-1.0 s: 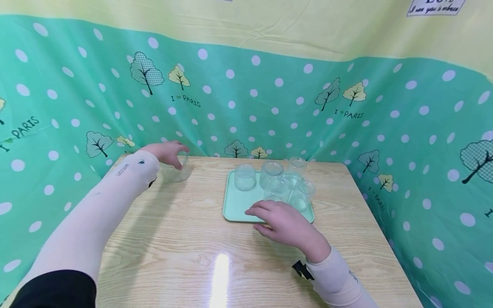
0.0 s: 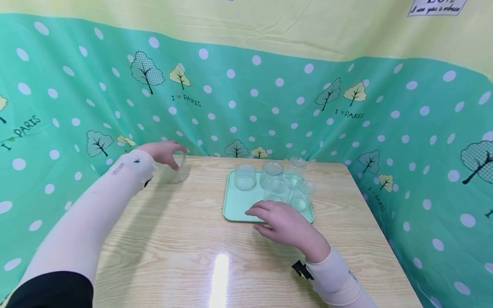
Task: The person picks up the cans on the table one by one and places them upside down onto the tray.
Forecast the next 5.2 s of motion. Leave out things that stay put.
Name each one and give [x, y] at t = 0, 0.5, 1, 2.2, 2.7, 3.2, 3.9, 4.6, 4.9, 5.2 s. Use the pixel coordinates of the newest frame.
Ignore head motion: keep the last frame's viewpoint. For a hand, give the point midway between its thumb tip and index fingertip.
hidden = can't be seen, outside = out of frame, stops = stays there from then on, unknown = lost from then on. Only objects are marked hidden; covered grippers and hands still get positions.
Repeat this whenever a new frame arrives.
clear plastic can: [178, 168] [181, 163] [190, 162] [199, 153] [207, 154] [216, 158] [226, 176] [232, 189] [236, 192] [238, 196]
left hand: [179, 161] [179, 156] [184, 156] [186, 149] [192, 152] [199, 157] [207, 174] [214, 187] [217, 191] [219, 195]
right hand: [248, 223] [246, 224] [247, 222] [247, 221] [249, 215] [252, 210] [255, 202] [257, 198] stops

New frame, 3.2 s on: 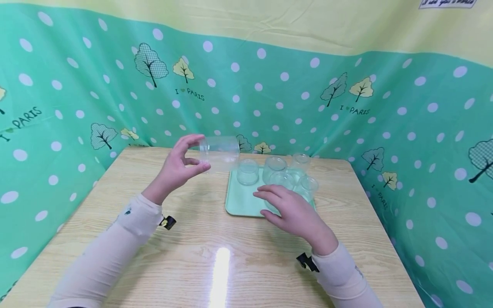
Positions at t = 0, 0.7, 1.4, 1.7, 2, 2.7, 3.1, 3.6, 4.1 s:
clear plastic can: [220, 153] [229, 171] [236, 184] [240, 187] [242, 191] stops
left hand: [202, 151] [211, 169] [218, 182] [220, 186] [223, 190] [225, 193] stops
right hand: [255, 205] [259, 197] [261, 193] [261, 193] [261, 192] [259, 195] stops

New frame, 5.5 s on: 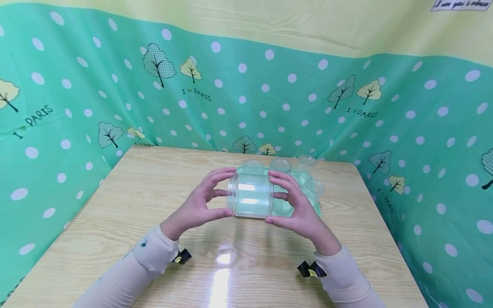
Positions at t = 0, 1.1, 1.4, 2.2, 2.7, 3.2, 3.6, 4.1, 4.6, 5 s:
clear plastic can: [251, 195] [249, 185] [251, 182] [250, 174] [249, 175] [250, 176] [250, 179] [248, 183] [249, 187] [249, 191]
left hand: [229, 195] [217, 179] [217, 181] [219, 189] [221, 191] stops
right hand: [265, 200] [262, 191] [259, 185] [252, 173] [248, 172] [246, 172] [243, 174] [239, 179] [239, 185] [240, 189]

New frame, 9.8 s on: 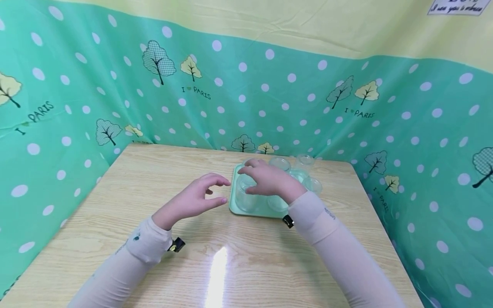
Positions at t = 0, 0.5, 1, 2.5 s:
right hand: [238, 184] [238, 183] [239, 185] [263, 188]

